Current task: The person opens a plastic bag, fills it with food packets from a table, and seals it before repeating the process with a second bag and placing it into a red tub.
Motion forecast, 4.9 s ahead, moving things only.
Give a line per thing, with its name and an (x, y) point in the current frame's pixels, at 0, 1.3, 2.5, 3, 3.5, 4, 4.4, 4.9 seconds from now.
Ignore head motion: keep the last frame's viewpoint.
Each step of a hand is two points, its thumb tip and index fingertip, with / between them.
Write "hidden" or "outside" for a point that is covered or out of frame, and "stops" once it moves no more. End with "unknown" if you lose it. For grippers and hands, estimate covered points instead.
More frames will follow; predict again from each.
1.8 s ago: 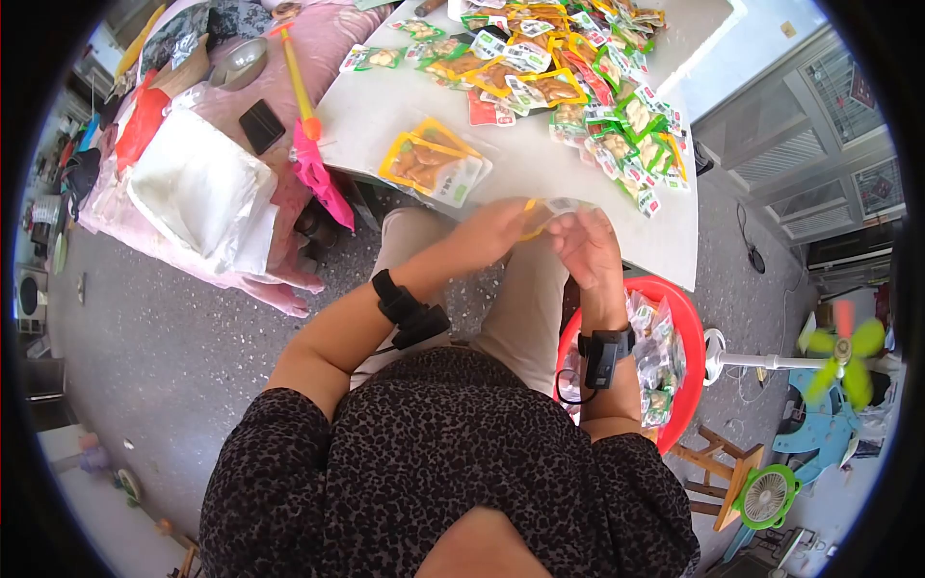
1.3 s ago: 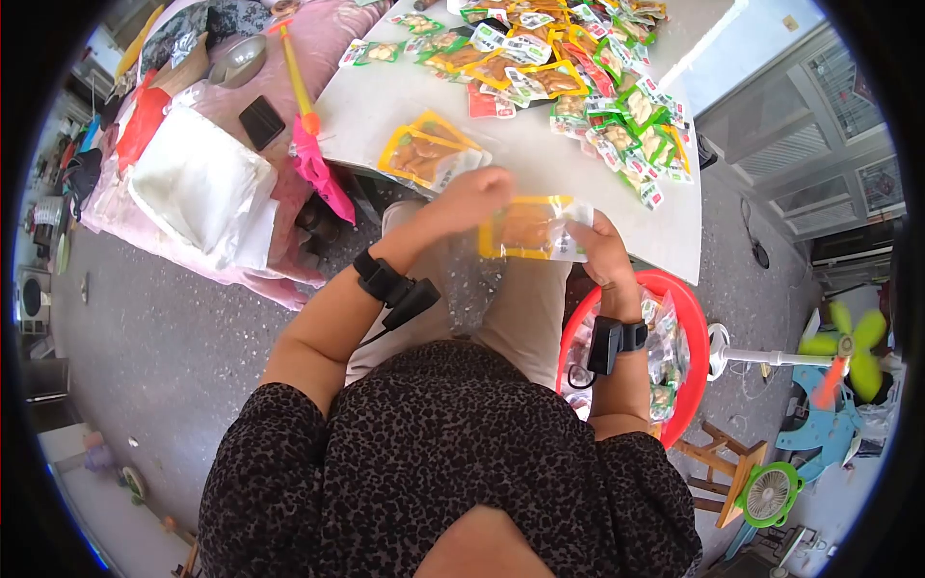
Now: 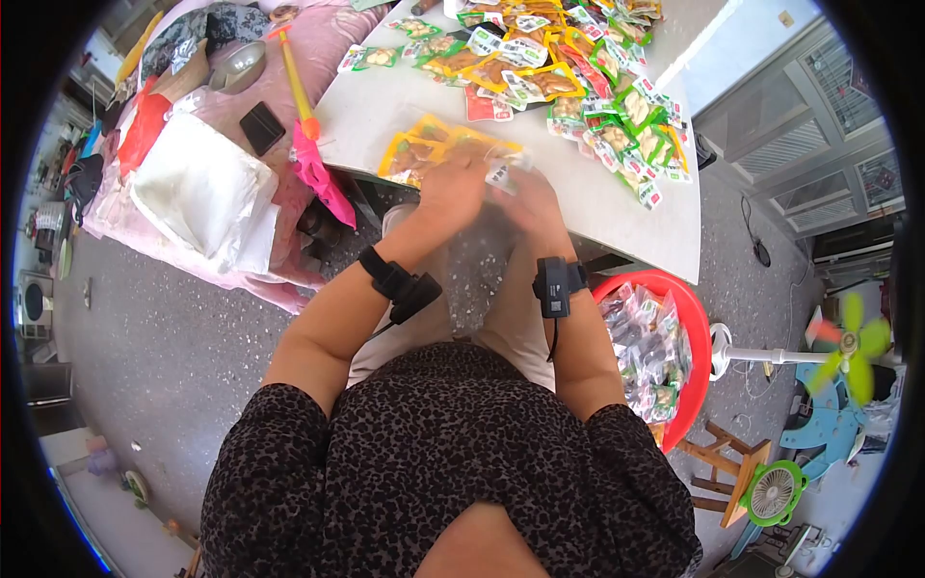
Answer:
clear plastic zip bag: (426, 152) (433, 150) (477, 250) (649, 297) (640, 337) (606, 335) stops
yellow food packet: (480, 156) (440, 148) (501, 263) (636, 298) hidden hidden hidden hidden
left hand: (478, 178)/(475, 172) (443, 208)/(447, 195) (455, 204)/(464, 199) (434, 254)/(438, 254) (430, 246)/(433, 247) (431, 245)/(434, 245) (421, 244)/(423, 243) (226, 184)/(218, 178)
right hand: (508, 170)/(502, 163) (498, 152)/(499, 139) (519, 237)/(523, 223) (674, 302)/(672, 303) (657, 348)/(660, 348) (607, 380)/(606, 377) (589, 271)/(590, 263) (529, 258)/(532, 246)

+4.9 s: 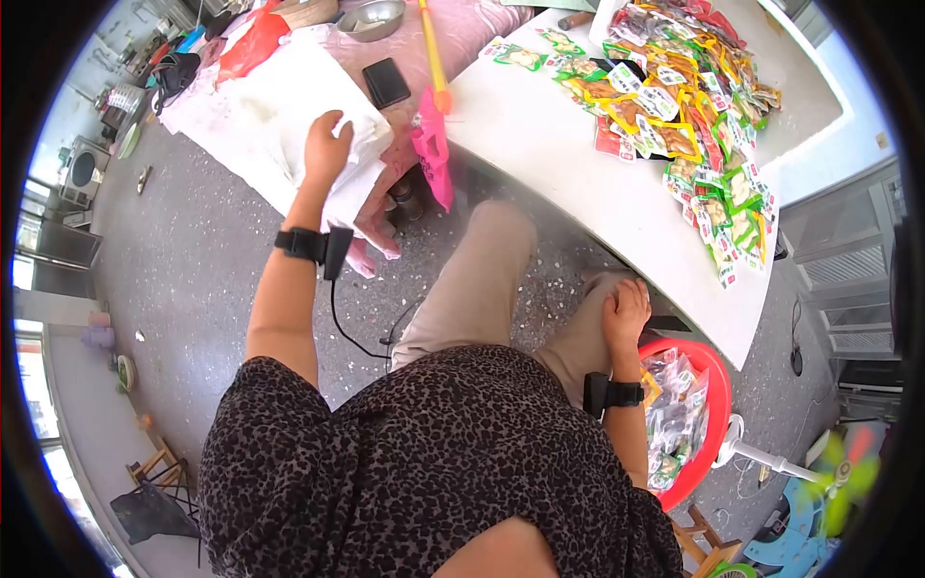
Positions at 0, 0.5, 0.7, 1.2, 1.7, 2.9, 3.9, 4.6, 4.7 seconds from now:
clear plastic zip bag: hidden (301, 123) (316, 117) (521, 230) (524, 246) (531, 205) (525, 215) (523, 207) (518, 210)
left hand: (348, 124)/(339, 115) (321, 140)/(317, 144) (338, 135)/(339, 139) (521, 273)/(517, 271) (534, 305)/(534, 287) (560, 263)/(546, 253) (558, 267)/(540, 260) (549, 258)/(542, 255) (550, 257)/(540, 256)
right hand: (612, 298)/(617, 287) (613, 297)/(618, 287) (614, 297)/(620, 287) (557, 273)/(554, 267) (548, 289)/(539, 290) (568, 241)/(551, 243) (571, 249)/(556, 251) (559, 245)/(547, 252) (559, 242)/(548, 251)

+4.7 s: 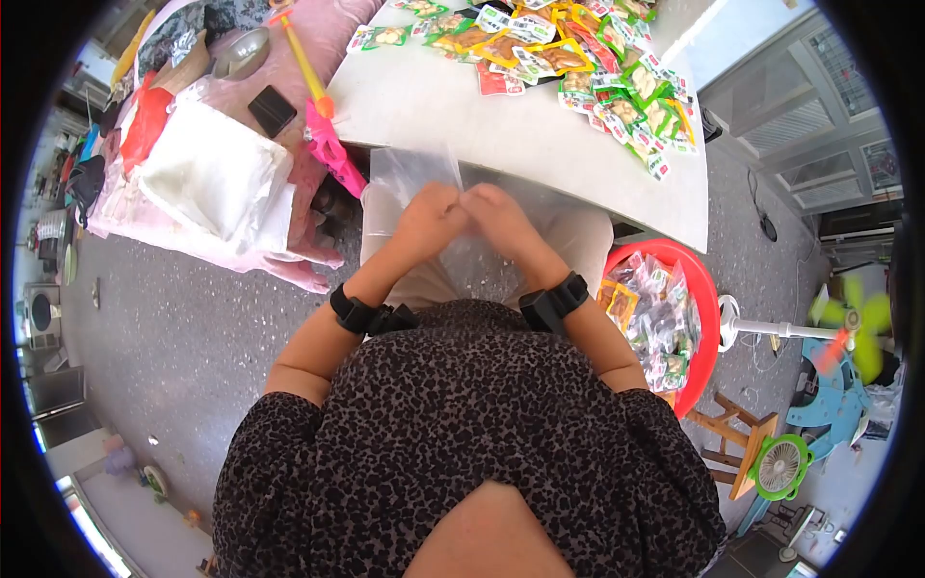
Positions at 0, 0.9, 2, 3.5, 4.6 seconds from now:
clear plastic zip bag: (415, 181) (417, 96) (402, 95) (415, 99) (416, 99)
yellow food packet: (555, 59) (555, 59) (558, 51) (474, 120) (432, 103)
left hand: (461, 211)/(452, 214) (442, 132)/(436, 125) (442, 127)/(439, 127) (480, 125)/(478, 120) (460, 130)/(457, 129)
right hand: (464, 195)/(458, 206) (446, 142)/(447, 142) (552, 66)/(552, 65) (512, 130)/(504, 133) (500, 53)/(505, 43)

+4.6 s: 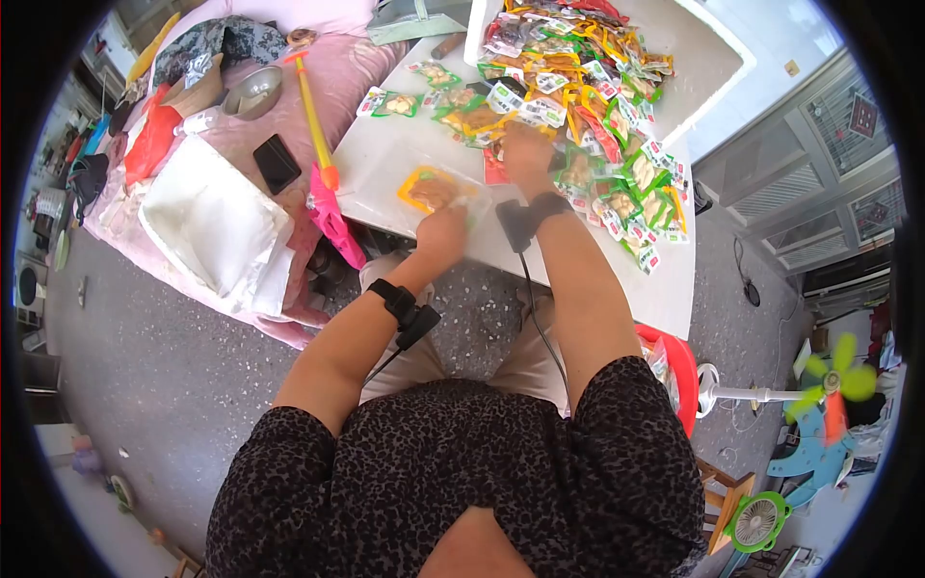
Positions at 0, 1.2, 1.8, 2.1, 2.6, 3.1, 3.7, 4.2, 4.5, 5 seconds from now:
clear plastic zip bag: (422, 185) (425, 191) (431, 199) (431, 199) (430, 195) (429, 193) (434, 200) (441, 199) (437, 201) (442, 208)
yellow food packet: (523, 133) (531, 231) (540, 263) (541, 267) (521, 246) (507, 239) (466, 220) (448, 206) stops
yellow food packet: hidden (530, 145) (530, 145) (530, 145) (530, 145) (530, 145) (530, 145) (530, 145) (534, 142) (549, 200)
left hand: (463, 223)/(459, 221) (481, 229)/(476, 214) (509, 251)/(511, 248) (511, 255)/(509, 252) (469, 240)/(457, 224) (458, 226)/(454, 225) (466, 235)/(461, 233) (462, 237)/(456, 237) (459, 238)/(455, 237) (481, 241)/(473, 220)
right hand: (508, 140)/(514, 129) (533, 241)/(531, 235) (570, 286)/(563, 266) (568, 272)/(566, 257) (543, 252)/(544, 242) (521, 243)/(522, 231) (501, 225)/(503, 218) (525, 180)/(538, 162) (536, 162)/(538, 153) (587, 190)/(587, 175)

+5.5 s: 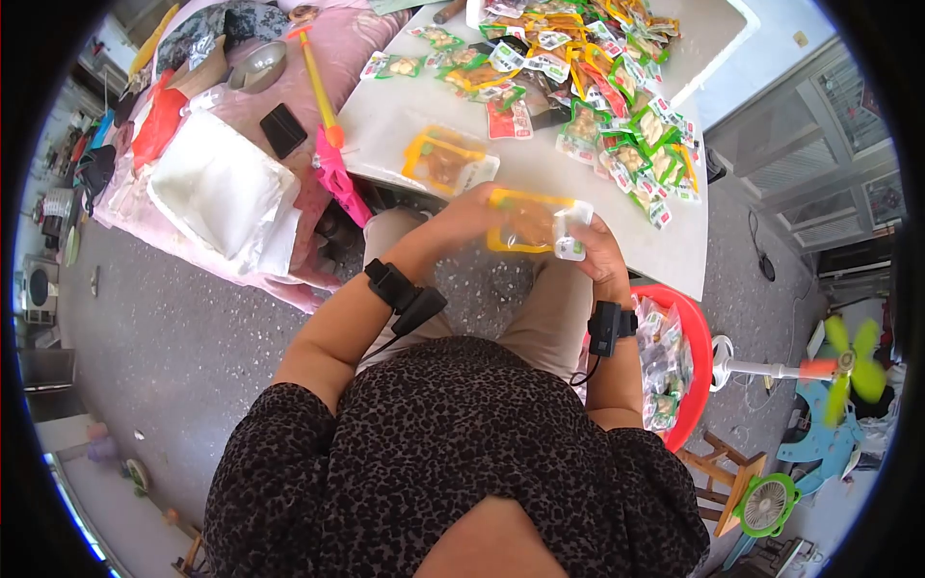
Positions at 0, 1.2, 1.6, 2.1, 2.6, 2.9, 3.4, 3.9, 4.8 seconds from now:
clear plastic zip bag: (442, 159) (444, 159) (442, 161) (447, 163) (443, 168) (442, 169) (472, 122) (478, 188) (633, 298)
yellow food packet: (538, 224) (507, 179) (474, 172) (461, 163) (454, 164) (452, 163) (466, 172) (481, 182) hidden
left hand: (509, 211)/(511, 191) (476, 189)/(471, 186) (469, 195)/(464, 193) (465, 205)/(461, 201) (450, 224)/(440, 207) (435, 217)/(429, 204) (433, 121)/(430, 122) (500, 244)/(497, 240) (438, 268)/(441, 256)
right hand: (572, 223)/(567, 211) (530, 182)/(529, 175) (507, 183)/(504, 181) (488, 186)/(486, 187) (509, 164)/(513, 159) (495, 168)/(495, 163) (527, 110)/(522, 114) (538, 196)/(538, 196) (640, 260)/(639, 256)

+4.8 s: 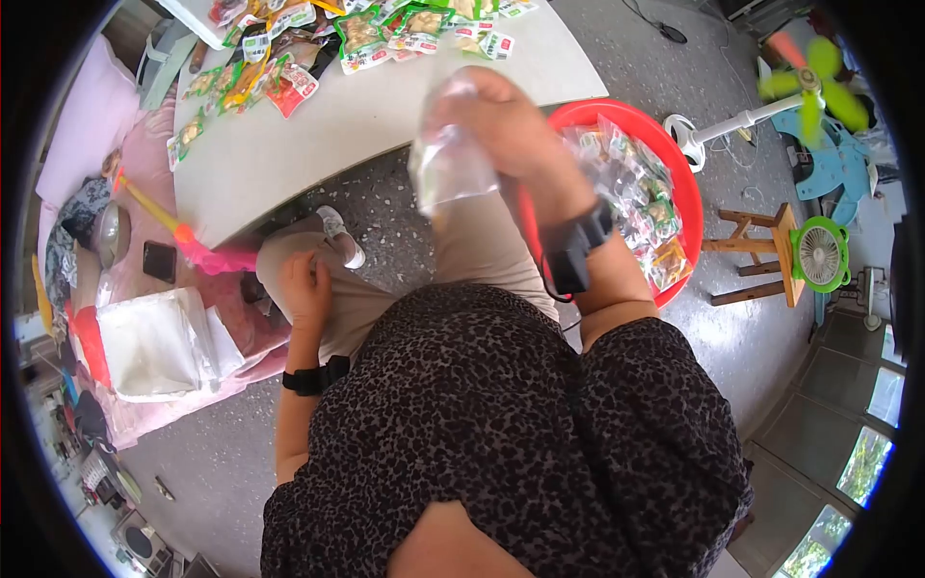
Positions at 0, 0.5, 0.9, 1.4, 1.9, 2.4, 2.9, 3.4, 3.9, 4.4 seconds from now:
clear plastic zip bag: (451, 156) (609, 181) (594, 156) (575, 150) stops
left hand: (320, 263)/(313, 253) (303, 247)/(294, 240) (307, 243)/(299, 238) (306, 240)/(300, 234) (363, 411)/(402, 392) (419, 424)/(461, 409) (452, 439)/(496, 425) (452, 464)/(496, 453) (444, 430)/(485, 410) (294, 259)/(291, 222)
right hand: (441, 109)/(438, 106) (634, 156)/(627, 153) (610, 149)/(607, 145) (516, 159)/(513, 150) (427, 183)/(426, 180) (431, 169)/(427, 164) stops

